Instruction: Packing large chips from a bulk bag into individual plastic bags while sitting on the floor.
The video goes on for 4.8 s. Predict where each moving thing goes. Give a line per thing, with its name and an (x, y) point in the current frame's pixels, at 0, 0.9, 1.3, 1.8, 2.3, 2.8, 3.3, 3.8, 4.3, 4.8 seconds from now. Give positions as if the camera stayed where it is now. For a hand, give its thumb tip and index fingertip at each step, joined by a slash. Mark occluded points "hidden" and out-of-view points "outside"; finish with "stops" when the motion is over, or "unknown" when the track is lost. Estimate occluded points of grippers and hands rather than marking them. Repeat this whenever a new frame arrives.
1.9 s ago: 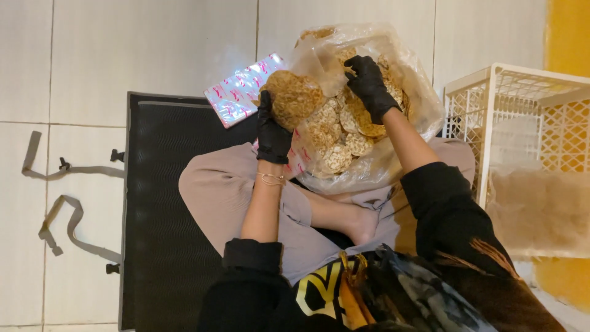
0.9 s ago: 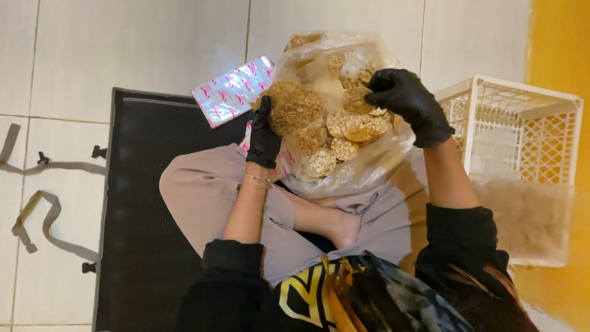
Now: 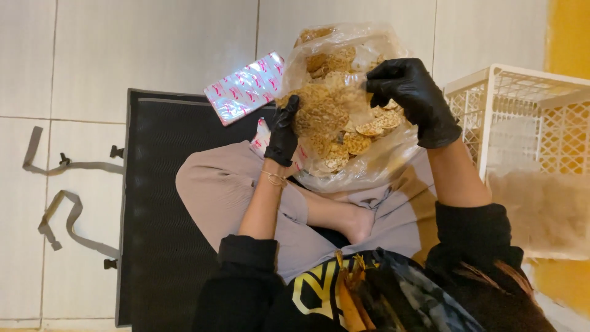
small clear plastic bag of chips: (327, 107) (322, 102) (319, 103) (322, 101) (320, 102) (326, 106) (324, 103) (312, 94) (315, 87) (327, 91)
left hand: (292, 115)/(294, 99) (293, 110)/(295, 94) (292, 108)/(295, 92) (290, 105)/(299, 93) (296, 107)/(303, 97) (314, 120)/(308, 99) (306, 123)/(304, 102) (279, 98)/(295, 87) (290, 96)/(301, 85) (330, 119)/(314, 84)
right hand: (364, 84)/(363, 85) (345, 85)/(343, 80) (345, 94)/(337, 85) (330, 97)/(347, 91) (335, 101)/(339, 86) (335, 104)/(343, 101) (338, 104)/(342, 92) (346, 84)/(346, 60) (341, 74)/(337, 69) (355, 80)/(339, 82)

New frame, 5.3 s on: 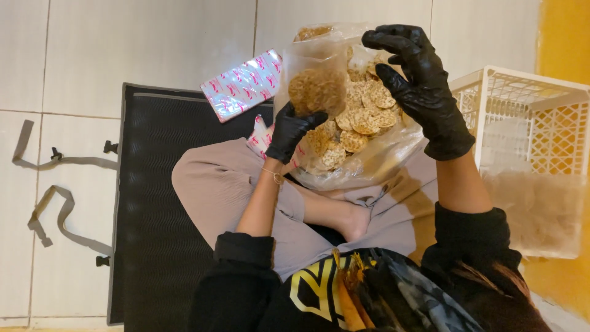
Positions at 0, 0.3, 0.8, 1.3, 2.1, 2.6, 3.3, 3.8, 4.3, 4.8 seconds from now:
small clear plastic bag of chips: (315, 85) (285, 77) (282, 78) (287, 80) (296, 81) (304, 82) (313, 78) (316, 76) (319, 75) (331, 93)
small chip piece: hidden hidden hidden hidden hidden hidden hidden hidden (359, 79) (369, 60)
left hand: (325, 115)/(315, 96) (301, 101)/(288, 88) (301, 104)/(284, 89) (307, 102)/(290, 89) (294, 107)/(285, 89) (289, 104)/(286, 89) (317, 108)/(298, 91) (318, 107)/(299, 90) (316, 107)/(301, 93) (326, 120)/(319, 104)
right hand: (377, 64)/(370, 39) (383, 80)/(375, 68) (334, 101)/(339, 83) (334, 93)/(332, 91) (338, 88)/(336, 84) (333, 93)/(331, 88) (333, 94)/(329, 86) (326, 94)/(329, 88) (356, 80)/(356, 72) (362, 65)/(350, 62)

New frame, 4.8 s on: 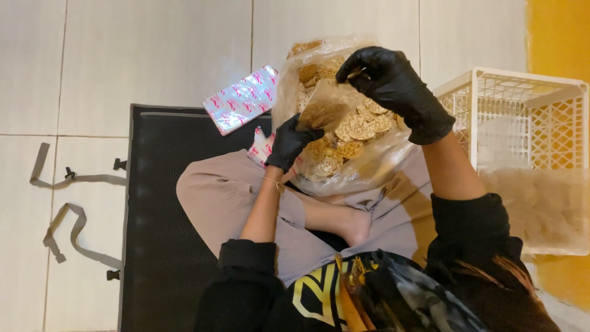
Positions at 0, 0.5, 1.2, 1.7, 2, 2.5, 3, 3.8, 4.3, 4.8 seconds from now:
small clear plastic bag of chips: (326, 105) (327, 107) (337, 143) (338, 148) (334, 142) (324, 109) (310, 115) (315, 111) (312, 100) (315, 108)
left hand: (322, 131)/(315, 116) (324, 134)/(319, 115) (329, 156)/(332, 135) (331, 157)/(331, 133) (328, 152)/(330, 127) (319, 135)/(310, 110) (321, 132)/(307, 113) (316, 122)/(303, 104) (304, 115)/(292, 99) (301, 112)/(297, 97)
right hand: (349, 77)/(338, 76) (355, 78)/(346, 59) (340, 135)/(335, 127) (351, 137)/(348, 131) (346, 120)/(347, 119) (351, 83)/(350, 62) (325, 104)/(329, 96) (336, 101)/(350, 102) (343, 92)/(349, 77) (338, 101)/(346, 94)

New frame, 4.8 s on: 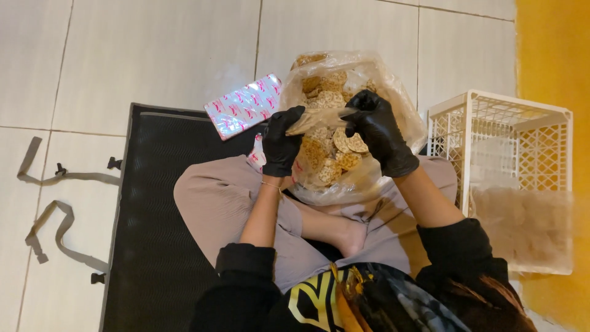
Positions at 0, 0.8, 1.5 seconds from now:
small clear plastic bag of chips: (318, 120) (323, 127) (335, 141)
left hand: (304, 123)/(301, 108) (303, 127)/(307, 114) (306, 140)/(313, 128)
right hand: (342, 115)/(349, 108) (349, 123)/(352, 117) (370, 136)/(374, 131)

